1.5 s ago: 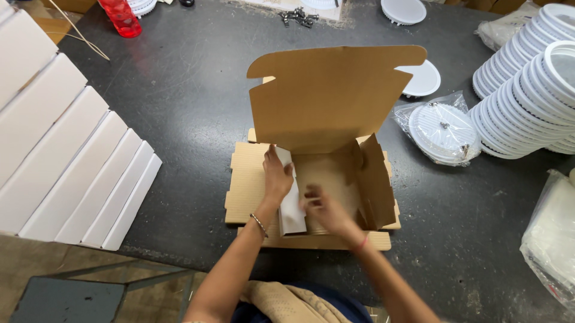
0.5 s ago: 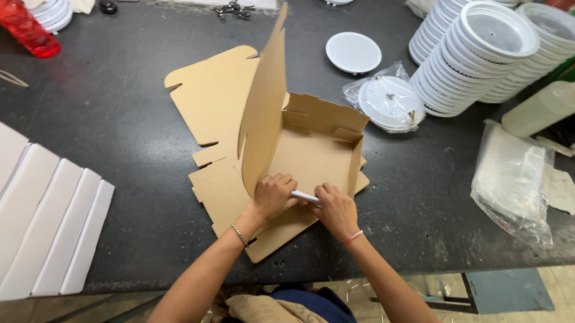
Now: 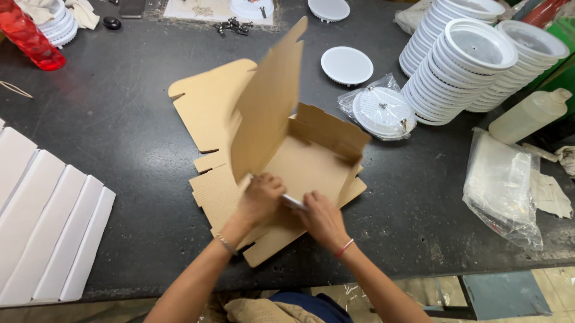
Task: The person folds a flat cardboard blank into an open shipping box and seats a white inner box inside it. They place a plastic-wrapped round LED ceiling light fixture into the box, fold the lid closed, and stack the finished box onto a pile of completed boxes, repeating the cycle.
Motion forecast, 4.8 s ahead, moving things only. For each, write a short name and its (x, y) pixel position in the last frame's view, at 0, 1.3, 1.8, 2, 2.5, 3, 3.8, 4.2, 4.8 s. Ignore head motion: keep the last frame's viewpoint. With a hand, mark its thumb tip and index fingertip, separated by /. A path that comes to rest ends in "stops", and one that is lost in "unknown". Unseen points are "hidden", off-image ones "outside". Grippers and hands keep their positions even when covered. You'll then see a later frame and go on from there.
white and brown cardboard box: (305, 161) (259, 159) (255, 160) (254, 158) (255, 163) (246, 156) (253, 161) (261, 163) (275, 155)
plastic-wrapped round LED light: (384, 111) (384, 111) (384, 111) (384, 111) (384, 111) (384, 111) (383, 117) (356, 145) (278, 173)
left hand: (279, 195)/(279, 193) (273, 208)/(269, 207) (264, 197)/(255, 180) (269, 198)/(266, 191) (283, 196)/(267, 203) (289, 190)/(273, 175) (250, 212)/(233, 191) (231, 205)/(220, 187) (249, 211)/(237, 190)
right hand: (295, 214)/(304, 204) (309, 174)/(299, 176) (299, 169)/(279, 162) (293, 174)/(284, 168) (281, 203)/(288, 186) (283, 175)/(284, 150) (390, 151)/(390, 135) (374, 132)/(374, 121) (299, 196)/(287, 188)

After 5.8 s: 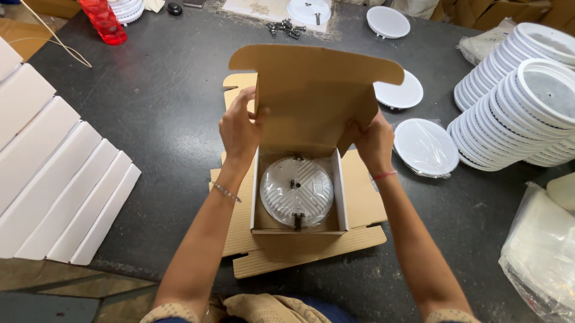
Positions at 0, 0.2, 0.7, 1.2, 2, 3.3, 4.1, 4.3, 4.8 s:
white and brown cardboard box: (299, 170) (299, 172) (298, 194) (298, 189) (305, 130) (305, 124) (304, 130) stops
left hand: (267, 109)/(257, 90) (263, 144)/(260, 116) (260, 242)/(264, 204) (263, 239)/(263, 201) (255, 107)/(255, 97) (262, 80)/(260, 78) (262, 147)/(255, 105) (253, 135)/(254, 98) (237, 155)/(254, 108)
right hand: (350, 124)/(358, 109) (353, 155)/(354, 127) (341, 247)/(337, 199) (340, 241)/(338, 200) (367, 120)/(364, 103) (370, 100)/(368, 91) (337, 140)/(365, 122) (348, 137)/(362, 127) (354, 178)/(357, 169)

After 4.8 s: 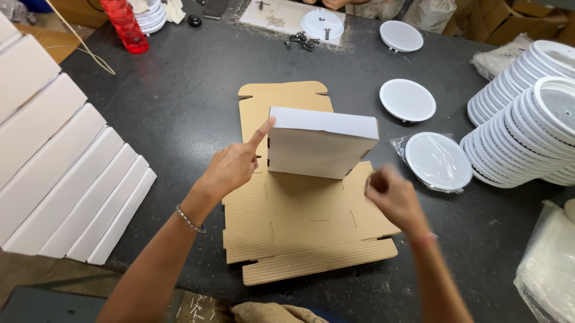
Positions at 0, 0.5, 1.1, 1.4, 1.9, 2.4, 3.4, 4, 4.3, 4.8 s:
white and brown cardboard box: (319, 144) (313, 191) (265, 152) (123, 47) outside outside hidden hidden hidden hidden
brown cardboard box blank: (301, 193) (301, 193) (301, 193) (301, 193) (301, 193) (301, 193) (290, 188) (290, 180) (291, 173) (297, 174)
stack of flat cardboard blanks: hidden hidden hidden hidden hidden hidden (302, 231) (288, 227) (287, 214) (295, 212)
left hand: (251, 163)/(269, 118) (224, 253)/(253, 217) outside/(195, 290) outside/(175, 290) outside unknown
right hand: (365, 190)/(369, 180) (379, 185)/(344, 193) (339, 179)/(324, 172) (238, 46)/(212, 34) outside outside (307, 214)/(313, 193) (387, 225)/(400, 218) (375, 229)/(380, 227) (382, 226)/(381, 222)

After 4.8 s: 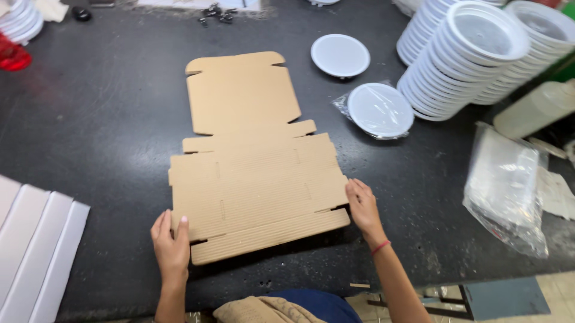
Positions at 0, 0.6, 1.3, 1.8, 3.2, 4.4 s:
stack of flat cardboard blanks: (262, 197) (195, 199) stops
left hand: (184, 219)/(169, 210) (194, 226)/(197, 219) (275, 221)/(250, 197) (241, 188)/(244, 186) (223, 143)/(228, 152) (263, 264)/(252, 244)
right hand: (349, 186)/(348, 182) (339, 188)/(336, 187) (275, 214)/(296, 183) (297, 167)/(294, 171) (296, 132)/(295, 144) (301, 251)/(303, 238)

